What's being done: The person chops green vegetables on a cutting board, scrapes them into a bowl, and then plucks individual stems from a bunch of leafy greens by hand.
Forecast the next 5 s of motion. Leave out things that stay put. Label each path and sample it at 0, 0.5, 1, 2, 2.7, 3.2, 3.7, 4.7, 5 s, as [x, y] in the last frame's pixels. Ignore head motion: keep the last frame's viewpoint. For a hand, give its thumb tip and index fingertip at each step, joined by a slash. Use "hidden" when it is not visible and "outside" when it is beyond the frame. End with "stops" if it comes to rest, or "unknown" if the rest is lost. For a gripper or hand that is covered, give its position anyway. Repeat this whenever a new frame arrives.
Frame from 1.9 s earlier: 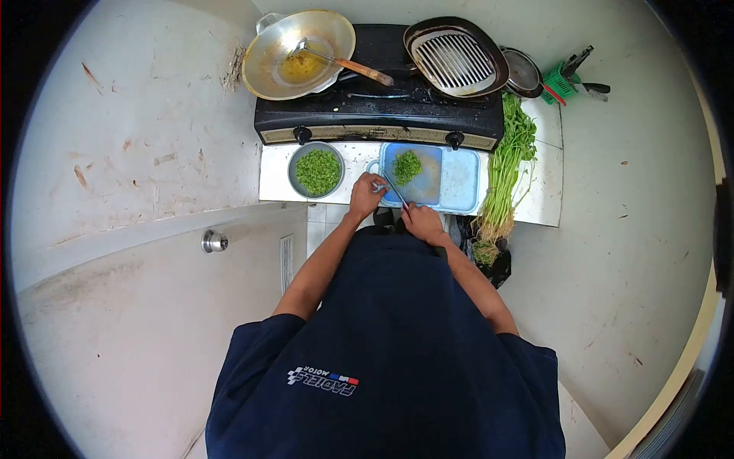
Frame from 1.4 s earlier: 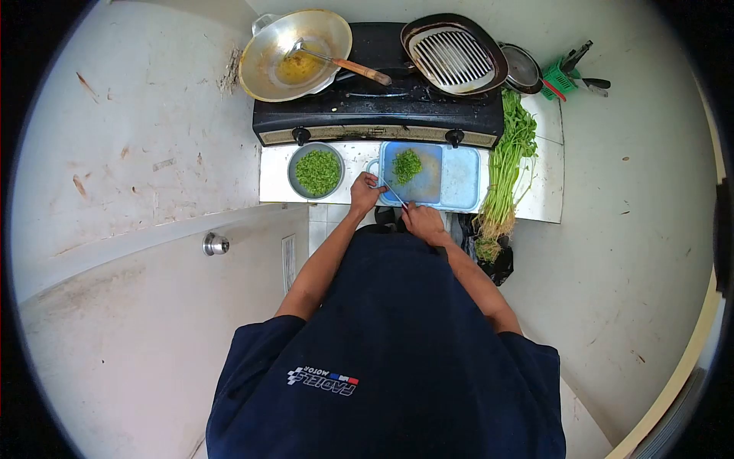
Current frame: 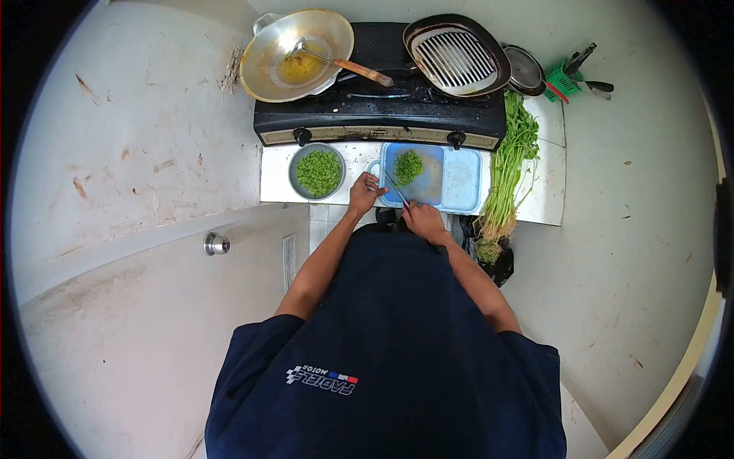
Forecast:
red-handled kitchen knife: [400, 195] [398, 197] [398, 198] [398, 196] [397, 198] [399, 198] [405, 194] [416, 187] [424, 192]
left hand: [388, 191]/[376, 183] [389, 190]/[376, 183] [387, 191]/[376, 183] [388, 191]/[376, 183] [387, 191]/[376, 183] [386, 191]/[376, 183] [382, 194]/[376, 183] [399, 196]/[409, 177] [397, 189]/[402, 166]
right hand: [404, 210]/[414, 210] [403, 211]/[412, 211] [402, 211]/[413, 210] [404, 212]/[413, 211] [403, 212]/[412, 209] [405, 214]/[414, 211] [412, 208]/[420, 206] [425, 200]/[431, 199] [430, 205]/[437, 204]

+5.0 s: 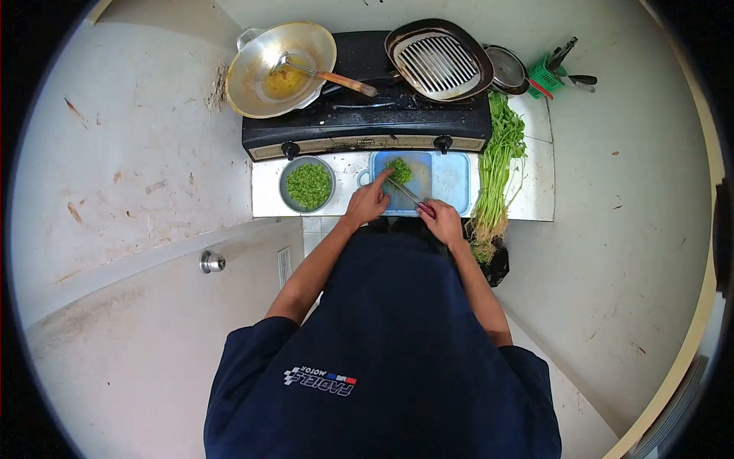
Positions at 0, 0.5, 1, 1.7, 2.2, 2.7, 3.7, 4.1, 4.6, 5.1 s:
red-handled kitchen knife: [414, 199] [476, 191] [475, 191] [477, 207] [429, 199] [364, 190] [331, 193] [330, 208] [333, 198] [326, 179]
blue plastic cutting board: [421, 184] [422, 183] [423, 185] [410, 217] [357, 218] [314, 223] [331, 218] [333, 218] [336, 219] [340, 215]
pile of chopped green stems: [399, 172] [399, 172] [399, 174] [380, 218] [324, 218] [287, 212] [303, 209] [305, 206] [293, 206] [295, 198]
left hand: [387, 198]/[390, 174] [371, 190]/[364, 173] [370, 177]/[356, 170] [336, 223]/[345, 222] [284, 227]/[298, 221] [258, 208]/[272, 208] [265, 209]/[279, 210] [267, 208]/[281, 209] [270, 210]/[285, 211] [273, 208]/[288, 210]
right hand: [421, 210]/[428, 209] [466, 201]/[469, 204] [470, 205]/[476, 199] [470, 226]/[475, 220] [428, 218]/[432, 215] [365, 202]/[377, 198] [349, 199]/[350, 189] [349, 205]/[346, 196] [349, 196]/[343, 189] [341, 176]/[334, 171]

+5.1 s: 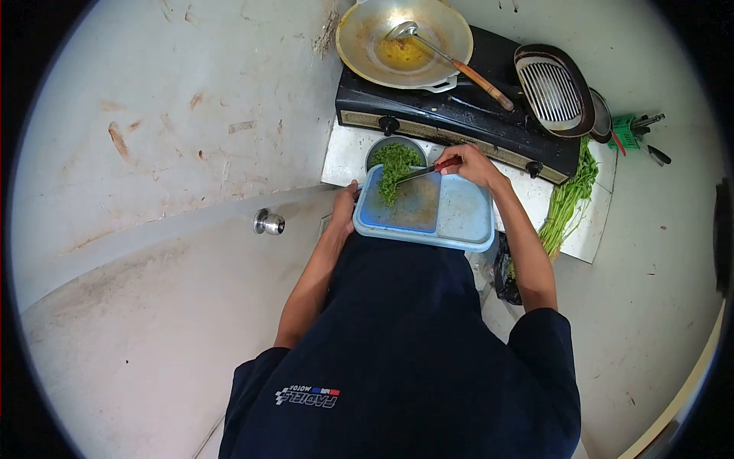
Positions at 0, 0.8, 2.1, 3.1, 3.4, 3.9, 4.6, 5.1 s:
red-handled kitchen knife: [429, 170] [426, 193] [429, 165] [429, 162] [429, 156] [442, 156] [428, 160] [429, 157]
right hand: [446, 173]/[440, 166] [444, 196]/[441, 187] [450, 172]/[446, 164] [451, 165]/[446, 159] [449, 158]/[446, 151] [460, 157]/[459, 152] [448, 165]/[451, 158] [448, 164]/[450, 156]

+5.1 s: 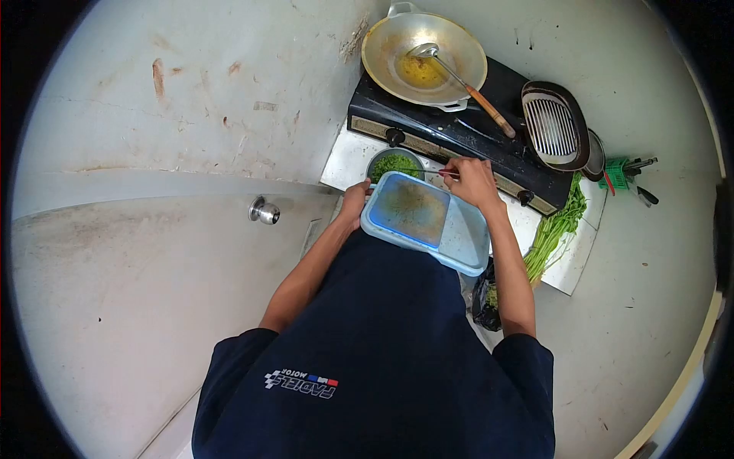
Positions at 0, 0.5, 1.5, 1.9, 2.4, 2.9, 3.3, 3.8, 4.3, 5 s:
red-handled kitchen knife: [430, 171] [426, 169] [416, 175] [417, 180] [418, 185] [412, 171] [408, 173] [414, 163] [419, 176] [445, 186]
right hand: [447, 180]/[450, 173] [443, 178]/[445, 174] [432, 182]/[434, 177] [430, 184]/[432, 181] [441, 182]/[432, 180] [431, 163]/[424, 162] [430, 170]/[421, 169] [430, 160]/[434, 160] [431, 175]/[433, 172] [461, 184]/[463, 185]

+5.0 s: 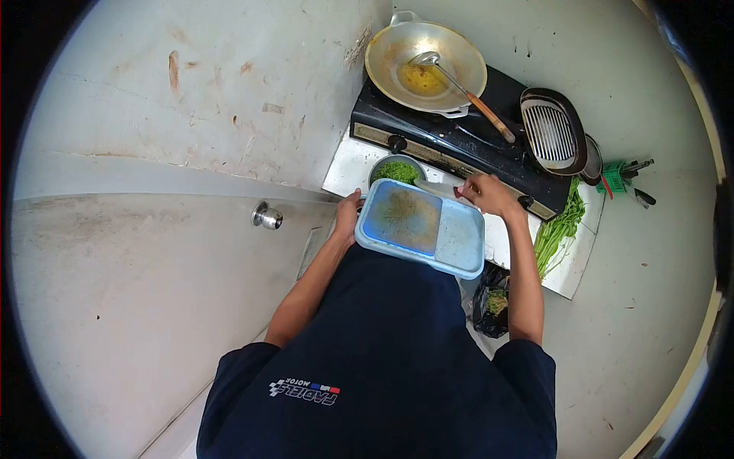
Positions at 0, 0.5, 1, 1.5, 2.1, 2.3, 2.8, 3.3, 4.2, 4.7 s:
red-handled kitchen knife: [447, 190] [443, 186] [432, 176] [424, 174] [416, 179] [440, 188] [429, 198] [490, 244] [543, 264] [535, 246]
blue plastic cutting board: [421, 227] [419, 226] [423, 224] [422, 223] [418, 217] [417, 218] [415, 219] [410, 219] [488, 236] [486, 225]
left hand: [357, 189]/[368, 196] [357, 186]/[367, 193] [361, 182]/[374, 191] [362, 181]/[374, 191] [356, 174]/[368, 184] [353, 173]/[365, 183] [348, 178]/[361, 186] [339, 181]/[352, 187] [455, 202]/[446, 202] [458, 201]/[446, 198]
right hand: [463, 189]/[465, 190] [460, 189]/[463, 181] [449, 185]/[452, 176] [440, 183]/[444, 177] [435, 192]/[438, 184] [456, 195]/[460, 190] [443, 205]/[445, 214] [466, 253]/[470, 264] [525, 271]/[532, 268] [524, 261]/[531, 254]

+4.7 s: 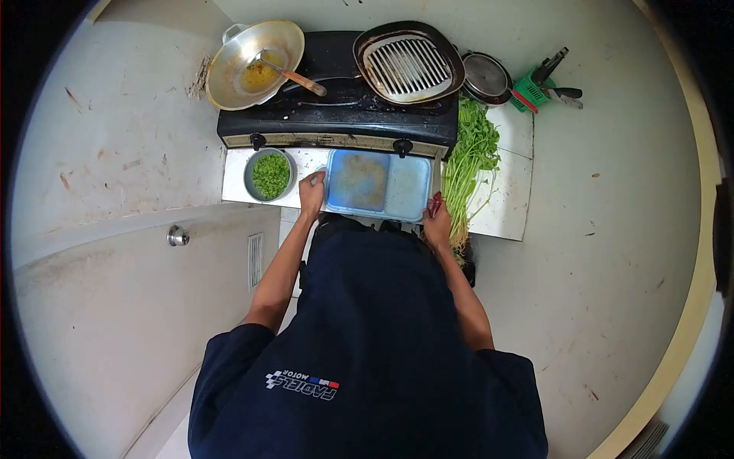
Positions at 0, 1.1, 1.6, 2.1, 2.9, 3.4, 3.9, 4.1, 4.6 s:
red-handled kitchen knife: [437, 190] [360, 166] [360, 156] stops
left hand: [324, 171]/[320, 172] [325, 168]/[330, 153] [324, 174]/[329, 155] [322, 179]/[331, 168] [364, 193]/[369, 192] [429, 204]/[433, 199] [451, 201]/[451, 189] [454, 201]/[453, 194] [456, 199]/[456, 197]
right hand: [426, 210]/[434, 201] [377, 170]/[372, 171] [399, 162]/[403, 159] [388, 178]/[404, 174] [418, 243]/[419, 237] [473, 230]/[477, 225] [457, 211]/[465, 203] stops

